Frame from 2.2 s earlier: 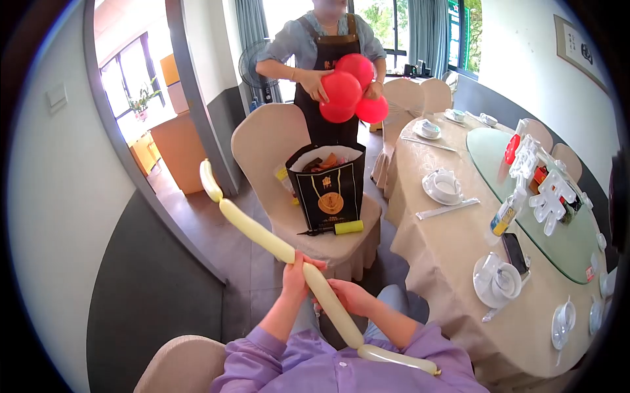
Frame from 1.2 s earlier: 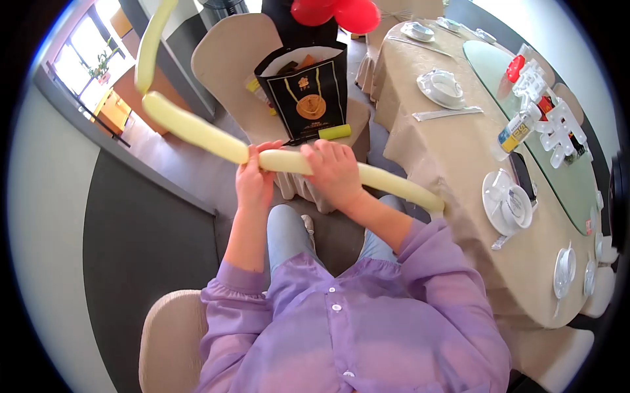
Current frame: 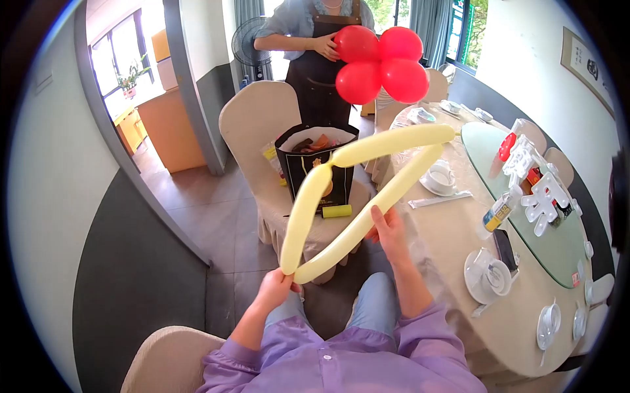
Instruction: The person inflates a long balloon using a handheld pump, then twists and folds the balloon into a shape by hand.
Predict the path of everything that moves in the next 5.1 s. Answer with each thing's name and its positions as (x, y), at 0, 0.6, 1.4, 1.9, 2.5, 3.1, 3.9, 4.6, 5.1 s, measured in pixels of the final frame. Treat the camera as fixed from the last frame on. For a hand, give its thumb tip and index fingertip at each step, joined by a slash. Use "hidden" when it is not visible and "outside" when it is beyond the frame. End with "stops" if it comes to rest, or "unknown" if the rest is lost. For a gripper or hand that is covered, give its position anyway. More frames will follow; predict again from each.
long pale yellow balloon: (299, 275) (281, 286) (278, 290) (265, 287) (288, 288) (259, 261) (262, 232) (264, 261) (293, 278)
left hand: (294, 271)/(298, 278) (271, 282)/(274, 289) (269, 284)/(276, 291) (258, 279)/(267, 287) (282, 287)/(292, 292) (245, 254)/(262, 254) (247, 208)/(255, 219) (249, 234)/(257, 247) (297, 258)/(304, 269)
right hand: (374, 208)/(373, 205) (401, 200)/(412, 185) (402, 216)/(412, 194) (361, 262)/(355, 244) (353, 229)/(349, 230) (355, 239)/(356, 240) (318, 340)/(321, 321) (398, 268)/(381, 251) (341, 289)/(345, 284)

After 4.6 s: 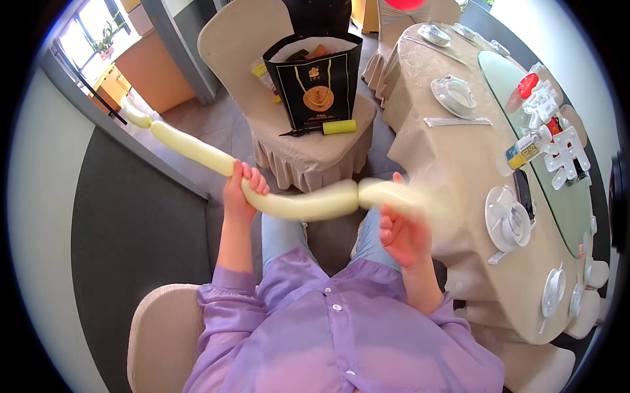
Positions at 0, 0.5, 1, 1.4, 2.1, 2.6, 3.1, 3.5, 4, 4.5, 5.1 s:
long pale yellow balloon: (251, 192) (289, 209) (308, 192) (320, 200) (325, 199) (349, 218) (340, 239) (307, 250) (292, 255) (263, 251) (263, 249)
left hand: (233, 160)/(244, 175) (293, 184)/(301, 197) (311, 204)/(310, 206) (325, 210)/(325, 214) (323, 185)/(321, 204) (339, 192)/(351, 215) (336, 225)/(334, 241) (302, 235)/(296, 251) (281, 239)/(276, 248) (262, 234)/(259, 248) (253, 233)/(265, 239)
right hand: (418, 199)/(397, 175) (347, 219)/(352, 213) (370, 217)/(369, 206) (382, 216)/(378, 204) (418, 159)/(423, 148) (377, 197)/(353, 170) (402, 151)/(414, 138) (403, 151)/(411, 117) (391, 175)/(394, 162) (384, 179)/(385, 148) (364, 150)/(371, 130)

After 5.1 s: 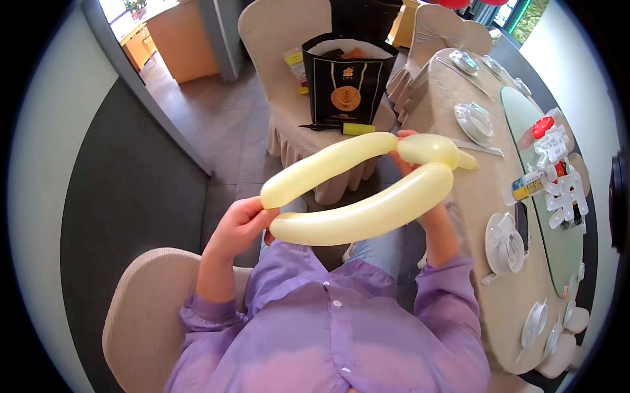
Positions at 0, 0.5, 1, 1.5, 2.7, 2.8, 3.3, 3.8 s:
long pale yellow balloon: (279, 226) (225, 170) outside (364, 58) (382, 14) (364, 19) (296, 53) (298, 80)
left hand: (275, 207)/(284, 216) (204, 159)/(227, 170) (306, 182)/(299, 165) (328, 218)/(331, 210) (315, 221)/(303, 193) (317, 212)/(296, 179) (303, 109)/(290, 85) (283, 92)/(291, 88)
right hand: (391, 152)/(401, 135) (352, 140)/(365, 129) (351, 101)/(329, 101) (391, 120)/(373, 119) (381, 118)/(371, 120) (374, 124)/(366, 127) (358, 162)/(357, 161) (367, 172)/(364, 169)

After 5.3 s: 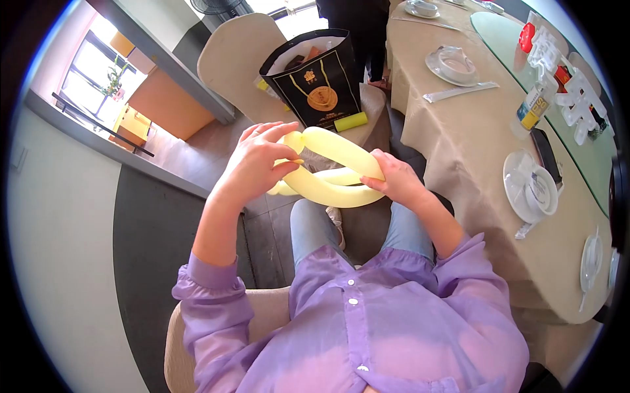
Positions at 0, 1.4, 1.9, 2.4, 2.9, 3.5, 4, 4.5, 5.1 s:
long pale yellow balloon: (309, 140) (424, 279) (520, 219) (512, 176) (522, 113) (475, 175) (394, 59) (385, 70) (387, 108)
left hand: (292, 166)/(295, 158) (250, 128)/(265, 128) (320, 120)/(327, 123) (326, 136)/(334, 139) (316, 151)/(324, 154) (328, 167)/(334, 172) (296, 183)/(303, 180) (281, 193)/(287, 191) (284, 188)/(289, 186)
right hand: (364, 178)/(373, 160) (364, 135)/(363, 118) (337, 108)/(334, 91) (330, 114)/(327, 103) (319, 121)/(317, 115) (321, 151)/(322, 133) (389, 140)/(379, 139) (437, 125)/(408, 121) (391, 114)/(394, 115)

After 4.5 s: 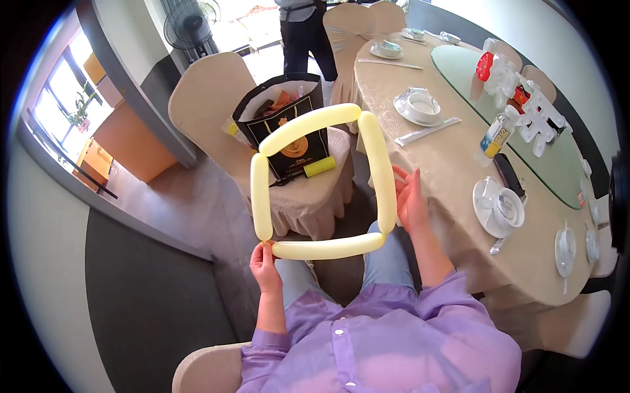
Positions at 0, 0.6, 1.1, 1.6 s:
long pale yellow balloon: (366, 120) (368, 156) (305, 200) (350, 159)
left hand: (266, 244)/(271, 242) (270, 240)/(273, 236) (302, 213)/(308, 211) (275, 215)/(281, 213)
right hand: (415, 169)/(387, 167) (372, 163)/(374, 162) (314, 209)/(313, 205) (347, 172)/(353, 157)

